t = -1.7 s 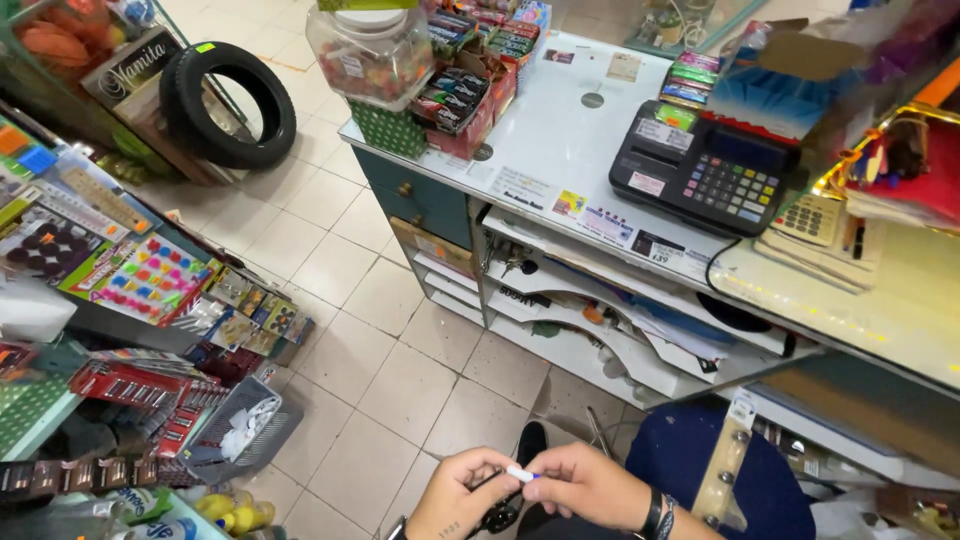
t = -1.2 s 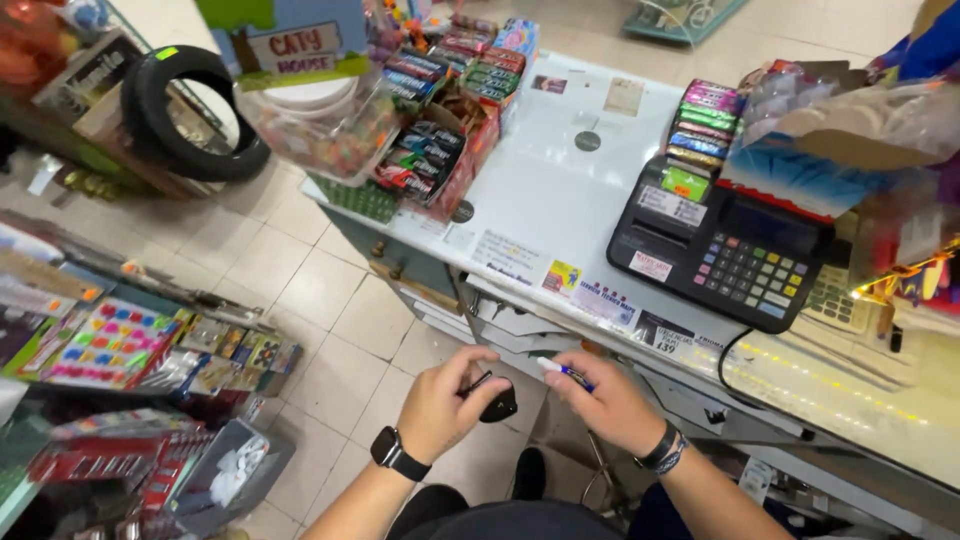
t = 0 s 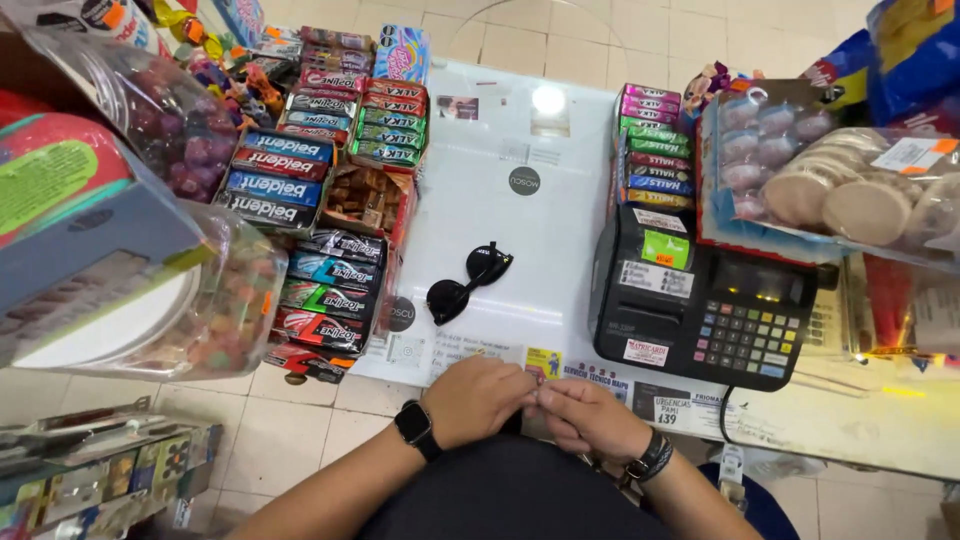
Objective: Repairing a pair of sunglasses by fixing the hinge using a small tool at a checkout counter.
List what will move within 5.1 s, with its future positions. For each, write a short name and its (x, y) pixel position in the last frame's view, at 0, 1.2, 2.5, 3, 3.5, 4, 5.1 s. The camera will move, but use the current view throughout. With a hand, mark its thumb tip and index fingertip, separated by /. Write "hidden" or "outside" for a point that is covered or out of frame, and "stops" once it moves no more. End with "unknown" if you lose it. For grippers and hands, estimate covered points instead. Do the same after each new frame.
blue glue tube with white nozzle: (538, 393) (623, 410) (648, 383) (643, 393) (661, 399) (649, 400) (649, 378)
left hand: (531, 394)/(532, 386) (627, 402)/(599, 404) (647, 390)/(641, 384) (639, 400)/(631, 383) (640, 402)/(627, 413) (619, 366)/(613, 418) (613, 350)/(610, 341)
right hand: (544, 390)/(529, 409) (616, 389)/(613, 428) (654, 374)/(644, 413) (639, 396)/(629, 405) (646, 404)/(641, 412) (628, 405)/(626, 392) (658, 386)/(646, 365)

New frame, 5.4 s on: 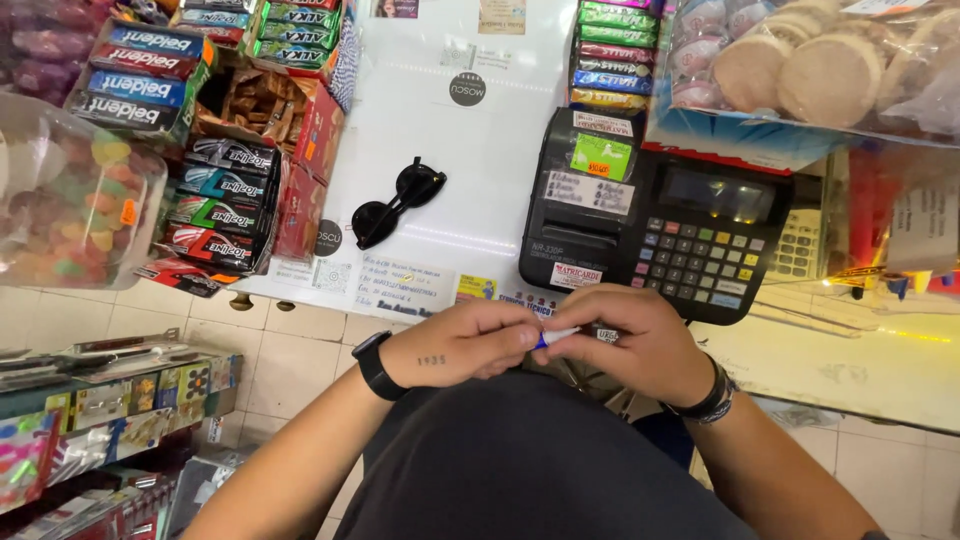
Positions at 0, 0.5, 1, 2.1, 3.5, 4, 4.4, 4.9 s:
blue glue tube with white nozzle: (540, 341) (544, 344) (540, 345) (556, 378) hidden hidden hidden (373, 386)
left hand: (531, 331)/(558, 348) (543, 353)/(565, 349) (542, 354)/(558, 353) (556, 385)/(554, 410) unknown
right hand: (550, 349)/(542, 327) (558, 354)/(554, 341) (555, 354)/(552, 340) (593, 381)/(593, 365) (593, 383)/(575, 377) unknown

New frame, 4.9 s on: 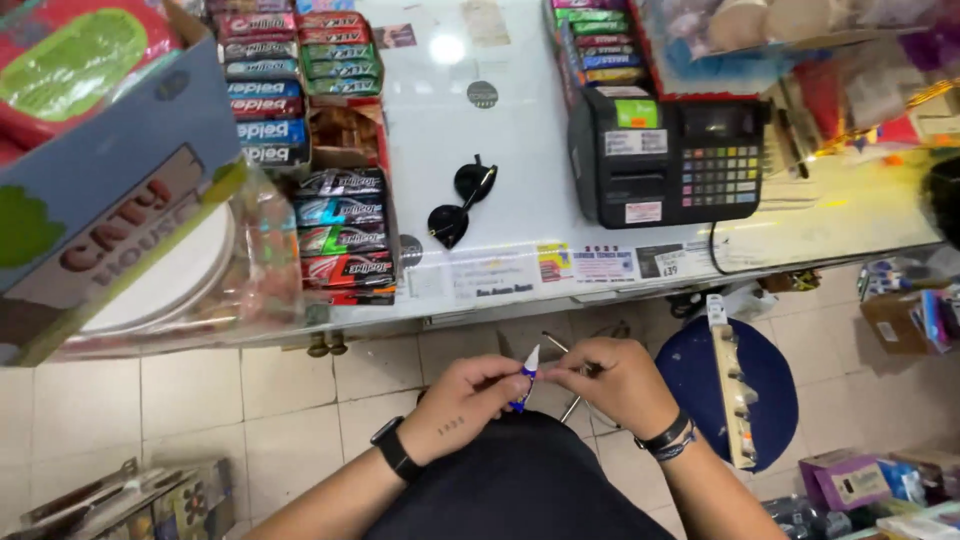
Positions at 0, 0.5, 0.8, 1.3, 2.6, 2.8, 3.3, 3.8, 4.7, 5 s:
blue glue tube with white nozzle: (526, 376) (558, 337) (633, 269) (687, 185) (671, 190) (665, 193) (660, 194) (660, 191) (656, 224) (655, 225)
small gold metal piece: hidden hidden hidden hidden hidden hidden (542, 240) (553, 232) (608, 206) (617, 204)
left hand: (525, 379)/(537, 379) (548, 337)/(544, 330) (502, 265)/(490, 242) (481, 266)/(483, 250) (518, 245)/(527, 239) (535, 244)/(547, 234) (537, 244)/(543, 239) (545, 238)/(550, 229) (606, 221)/(598, 202) (612, 221)/(606, 199)
right hand: (548, 370)/(565, 380) (554, 326)/(547, 315) (627, 277)/(616, 266) (688, 193)/(677, 198) (669, 198)/(661, 200) (663, 199)/(656, 203) (659, 200)/(650, 203) (658, 198)/(650, 201) (662, 231)/(652, 230) (660, 232)/(649, 231)

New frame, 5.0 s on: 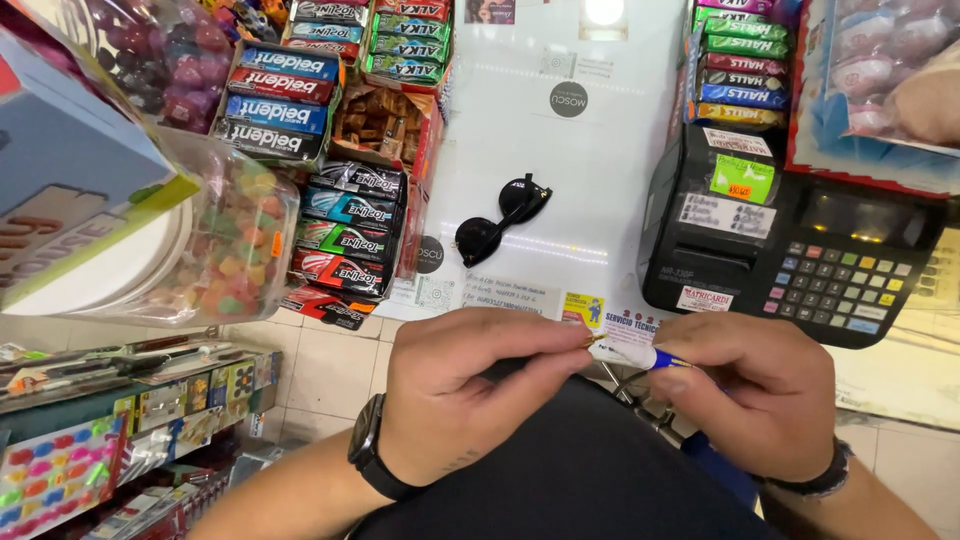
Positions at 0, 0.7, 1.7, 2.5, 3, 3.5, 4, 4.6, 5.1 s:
blue glue tube with white nozzle: (660, 359) (648, 359) (652, 350) (657, 351) (643, 329) (552, 297) (545, 303) (557, 302) (557, 302)
small gold metal piece: (591, 341) (586, 338) (586, 333) (587, 334) (584, 345) (493, 291) (532, 316) (574, 343) (625, 324)
left hand: (581, 356)/(577, 332) (575, 357)/(570, 333) (575, 348)/(571, 329) (572, 348)/(574, 335) (568, 356)/(563, 339) (483, 297)/(488, 287) (497, 319)/(503, 307) (567, 330)/(573, 318) (599, 319)/(605, 303)
right hand: (661, 371)/(652, 361) (647, 374)/(646, 367) (653, 361)/(652, 356) (658, 362)/(655, 353) (645, 341)/(635, 341) (556, 316)/(559, 299) (551, 318)/(553, 308) (582, 337)/(578, 323) (622, 326)/(627, 336)

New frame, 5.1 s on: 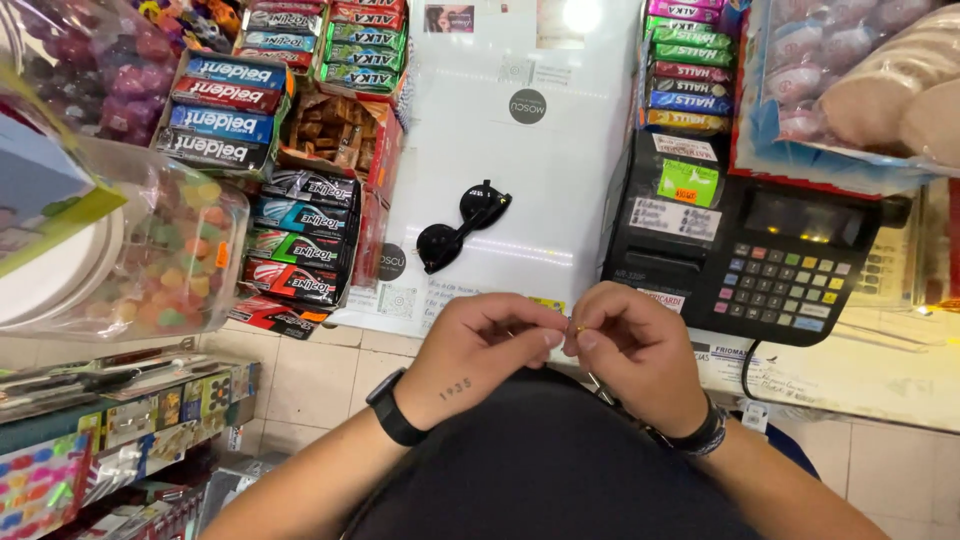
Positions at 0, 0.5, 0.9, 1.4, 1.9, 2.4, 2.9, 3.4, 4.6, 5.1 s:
black sunglasses: (462, 226) (462, 220) (462, 211) (534, 331) (548, 355) (576, 381) stops
small gold metal piece: (574, 330) (614, 316) (624, 304) (675, 329) (657, 378) (665, 409) (670, 414) (670, 416) (663, 410) (660, 410)
left hand: (550, 325)/(557, 309) (486, 239)/(465, 201) (461, 208)/(468, 205) (521, 323)/(530, 322) (572, 400)/(574, 367) (598, 418)/(611, 385) (604, 418)/(617, 387) (602, 420)/(614, 390) (600, 410)/(611, 382) (600, 407)/(608, 381)
right hand: (571, 332)/(576, 341) (621, 317)/(623, 313) (633, 308)/(635, 303) (679, 338)/(686, 335) (679, 377)/(668, 370) (689, 412)/(687, 388) (695, 412)/(693, 396) (694, 416)/(691, 408) (678, 404)/(679, 407) (670, 404)/(675, 401)

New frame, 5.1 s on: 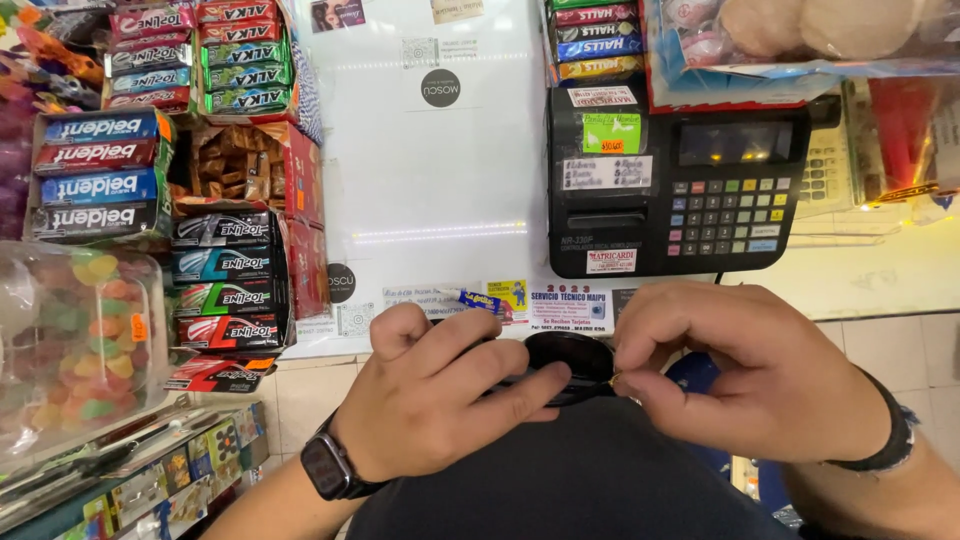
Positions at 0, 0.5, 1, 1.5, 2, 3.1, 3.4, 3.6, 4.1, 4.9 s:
black sunglasses: (528, 370) (527, 372) (532, 381) (521, 387) (518, 383) (509, 377) (499, 381) (498, 390) (503, 392) (503, 383)
small gold metal piece: (615, 386) (629, 365) (617, 393) (617, 403) (607, 399) (605, 410) (633, 417) (628, 440) (612, 441) (609, 414)
left hand: (557, 395)/(561, 366) (554, 414)/(560, 382) (556, 436)/(570, 401) (558, 427)/(567, 393) (564, 426)/(566, 391) (552, 416)/(554, 382) (526, 415)/(542, 389) (515, 417)/(544, 406) (509, 415)/(549, 407) (535, 398)/(555, 385)
right hand: (624, 376)/(628, 374) (645, 376)/(649, 337) (642, 410)/(664, 385) (631, 455)/(661, 434) (619, 461)/(649, 441) (620, 455)/(634, 451) (653, 446)/(682, 428) (660, 446)/(666, 433) (649, 434)/(634, 435) (636, 414)/(622, 402)

